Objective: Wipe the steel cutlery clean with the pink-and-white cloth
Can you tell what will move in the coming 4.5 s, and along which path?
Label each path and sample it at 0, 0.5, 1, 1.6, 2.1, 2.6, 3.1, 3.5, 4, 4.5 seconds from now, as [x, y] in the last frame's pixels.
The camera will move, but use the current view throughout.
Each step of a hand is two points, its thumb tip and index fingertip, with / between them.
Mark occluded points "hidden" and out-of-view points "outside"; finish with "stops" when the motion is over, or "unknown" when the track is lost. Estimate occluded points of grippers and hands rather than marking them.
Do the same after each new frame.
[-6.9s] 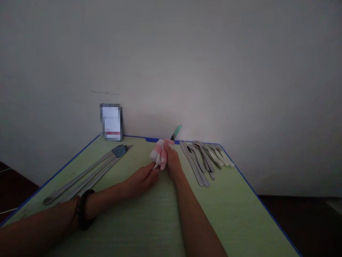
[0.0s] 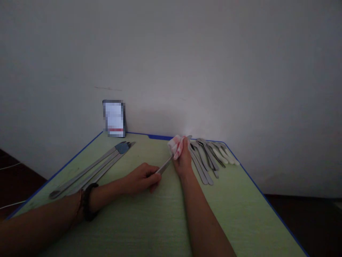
pink-and-white cloth: hidden hidden hidden [181, 146] [170, 143] [173, 143] [170, 144] [171, 148] [184, 147] [171, 149]
left hand: [163, 176]/[155, 186] [164, 167]/[153, 181] [163, 163]/[164, 170] [165, 169]/[158, 180] [164, 163]/[162, 173] [163, 165]/[161, 176] [165, 167]/[162, 178] [166, 169]/[163, 180] [166, 172]/[158, 185] [165, 167]/[158, 179]

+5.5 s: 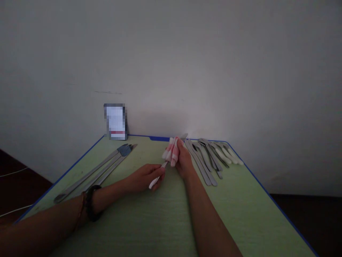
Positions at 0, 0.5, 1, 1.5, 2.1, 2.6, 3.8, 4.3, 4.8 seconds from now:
steel table knife: [169, 160] [176, 153] [173, 149] [179, 152] [174, 149] [171, 149] [171, 148] [171, 147] [173, 144]
pink-and-white cloth: [172, 151] [178, 147] [169, 147] [178, 149] [169, 154] [167, 156] [166, 157] [165, 157] [167, 153]
left hand: [167, 168]/[161, 181] [167, 167]/[163, 179] [161, 155]/[157, 168] [166, 169]/[160, 164] [164, 167]/[157, 166] [165, 171]/[159, 174] [162, 168]/[159, 177] [162, 169]/[159, 179] [163, 167]/[162, 174]
right hand: [179, 138]/[172, 143] [186, 136]/[180, 139] [180, 137]/[173, 138] [186, 137]/[181, 141] [173, 140]/[167, 148] [166, 143]/[165, 152] [167, 143]/[163, 151] [161, 147]/[163, 157] [169, 145]/[162, 151]

